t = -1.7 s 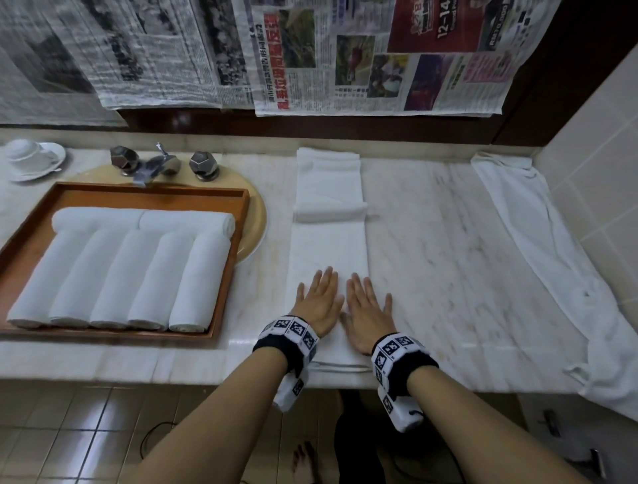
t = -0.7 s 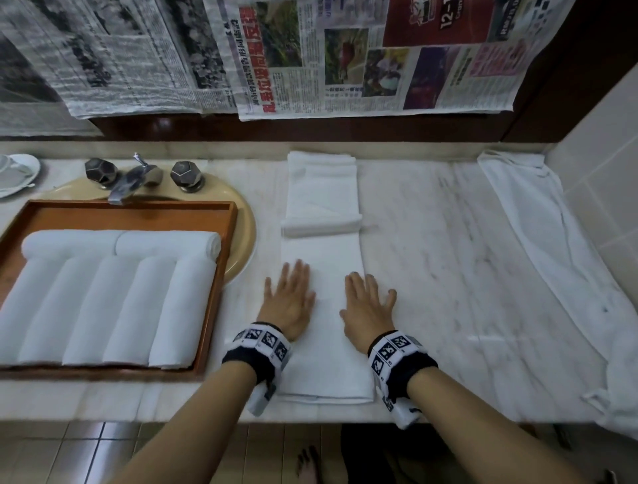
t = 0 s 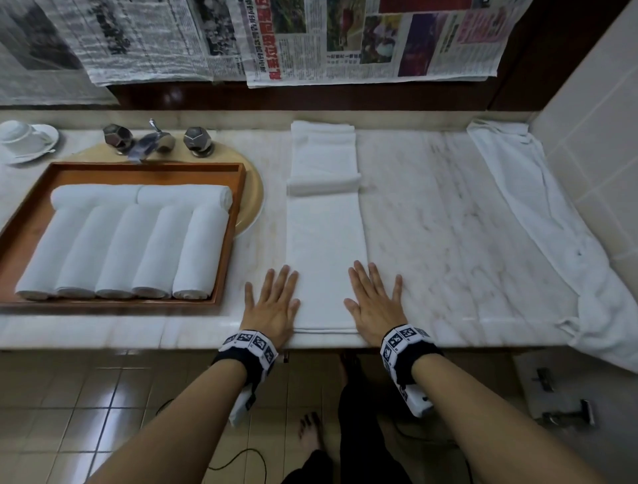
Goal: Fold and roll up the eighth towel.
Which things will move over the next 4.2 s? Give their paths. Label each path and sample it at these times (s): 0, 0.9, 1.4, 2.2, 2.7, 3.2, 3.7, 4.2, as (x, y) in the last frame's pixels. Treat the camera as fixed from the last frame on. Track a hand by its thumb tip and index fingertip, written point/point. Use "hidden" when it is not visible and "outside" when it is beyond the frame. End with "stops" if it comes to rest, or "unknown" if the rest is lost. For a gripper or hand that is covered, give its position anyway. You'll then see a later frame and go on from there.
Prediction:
left hand: (296, 299)/(293, 272) (297, 322)/(301, 317) (291, 314)/(294, 314) (298, 318)/(293, 319) (295, 308)/(296, 301) (293, 300)/(294, 302) (306, 315)/(297, 310) (297, 307)/(296, 301)
right hand: (348, 299)/(353, 269) (364, 323)/(358, 322) (372, 313)/(366, 317) (353, 320)/(356, 318) (358, 304)/(355, 304) (361, 298)/(359, 301) (354, 337)/(357, 330) (357, 299)/(354, 297)

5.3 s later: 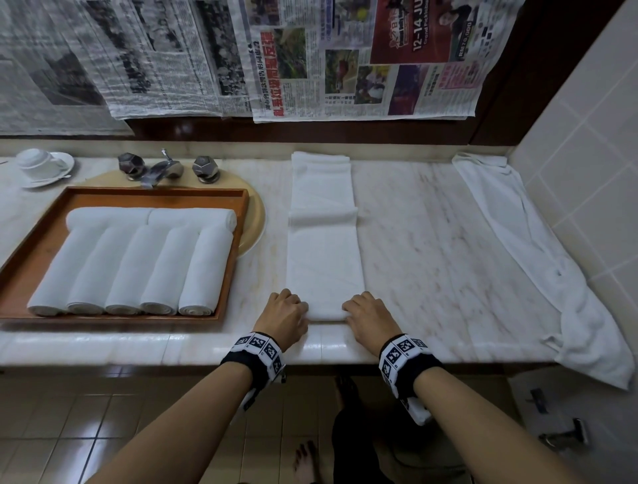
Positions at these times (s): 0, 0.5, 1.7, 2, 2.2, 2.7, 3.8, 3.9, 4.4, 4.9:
left hand: (301, 327)/(298, 324) (304, 310)/(308, 309) (310, 307)/(312, 308) (316, 330)/(315, 324) (308, 341)/(313, 327) (318, 330)/(320, 326) (307, 312)/(321, 303) (314, 321)/(326, 306) (314, 306)/(326, 298) (313, 315)/(325, 305)
right hand: (356, 326)/(347, 317) (352, 313)/(349, 314) (346, 311)/(342, 310) (337, 351)/(338, 333) (344, 335)/(340, 325) (340, 315)/(330, 309) (346, 313)/(335, 308) (349, 316)/(335, 306) (340, 325)/(332, 305) (345, 318)/(335, 303)

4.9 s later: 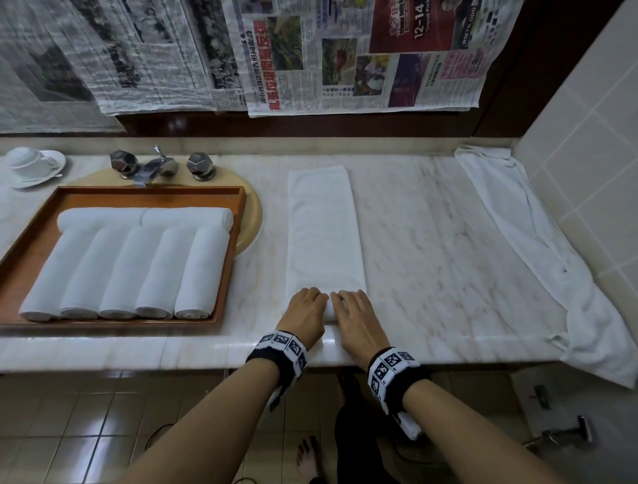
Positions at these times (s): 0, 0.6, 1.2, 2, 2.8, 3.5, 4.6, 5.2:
white hand towel: (325, 247) (325, 250) (326, 254) (325, 257) (328, 272) (326, 278) (327, 287) (329, 283)
left hand: (313, 316)/(325, 305) (316, 313)/(330, 295) (320, 306)/(331, 296) (323, 308)/(330, 294) (318, 330)/(329, 306) (315, 327)/(328, 306) (312, 335)/(325, 307) (312, 323)/(324, 294)
right hand: (345, 319)/(335, 303) (344, 324)/(337, 301) (354, 325)/(338, 305) (355, 312)/(341, 303) (346, 309)/(336, 295) (345, 305)/(339, 297) (341, 297)/(333, 288) (344, 298)/(334, 284)

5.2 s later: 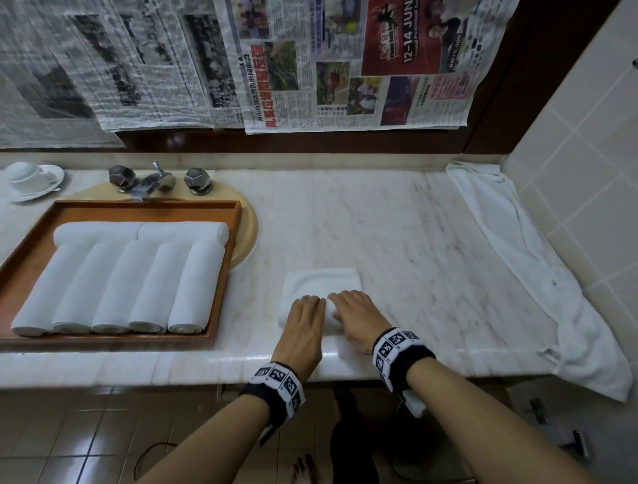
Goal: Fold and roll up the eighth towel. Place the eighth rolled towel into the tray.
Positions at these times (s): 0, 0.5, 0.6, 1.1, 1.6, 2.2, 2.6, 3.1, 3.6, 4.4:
white hand towel: (323, 297) (327, 297) (327, 295) (328, 286) (303, 260) (163, 196) (184, 203) (191, 207) (162, 210) (162, 210)
left hand: (306, 337)/(318, 307) (317, 305)/(324, 292) (318, 301)/(323, 287) (324, 308)/(321, 273) (303, 280)/(299, 255) (166, 207)/(172, 195) (187, 214)/(192, 208) (189, 212)/(200, 208) (47, 204)/(47, 210) (11, 257)/(7, 279)
right hand: (338, 312)/(328, 298) (351, 345)/(338, 304) (346, 326)/(339, 292) (325, 304)/(334, 274) (302, 285)/(314, 259) (196, 233)/(228, 208) (198, 249)/(229, 234) (199, 250)/(230, 237) (199, 247)/(228, 237) (197, 253)/(226, 244)

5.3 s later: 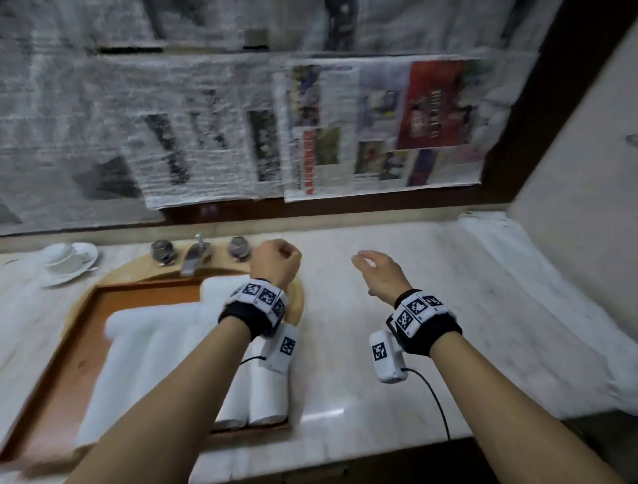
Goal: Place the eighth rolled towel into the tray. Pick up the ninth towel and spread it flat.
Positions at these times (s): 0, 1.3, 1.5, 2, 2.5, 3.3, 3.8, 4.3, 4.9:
white hand towel: (553, 289) (623, 291) outside outside outside (590, 29) outside (613, 144) (436, 332)
left hand: (292, 251)/(295, 256) (626, 358)/(627, 360) (599, 276)/(600, 282) (615, 17)/outside outside outside unknown
right hand: (352, 256)/(355, 253) (627, 383)/(637, 384) outside outside outside outside outside outside (425, 304)/(430, 283)

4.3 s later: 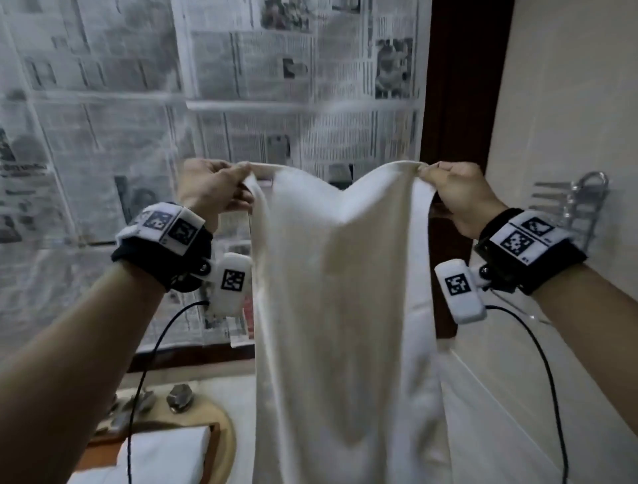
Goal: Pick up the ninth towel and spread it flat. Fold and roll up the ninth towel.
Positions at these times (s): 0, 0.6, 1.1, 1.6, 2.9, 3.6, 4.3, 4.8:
white hand towel: (347, 334) outside outside outside outside outside outside outside
left hand: (251, 171)/(250, 185) (320, 457)/(306, 440) (341, 483)/(327, 456) outside outside outside outside/(287, 471) outside
right hand: (415, 174)/(416, 187) (354, 468)/(365, 438) outside/(350, 465) outside outside outside outside/(402, 461) outside/(378, 483)

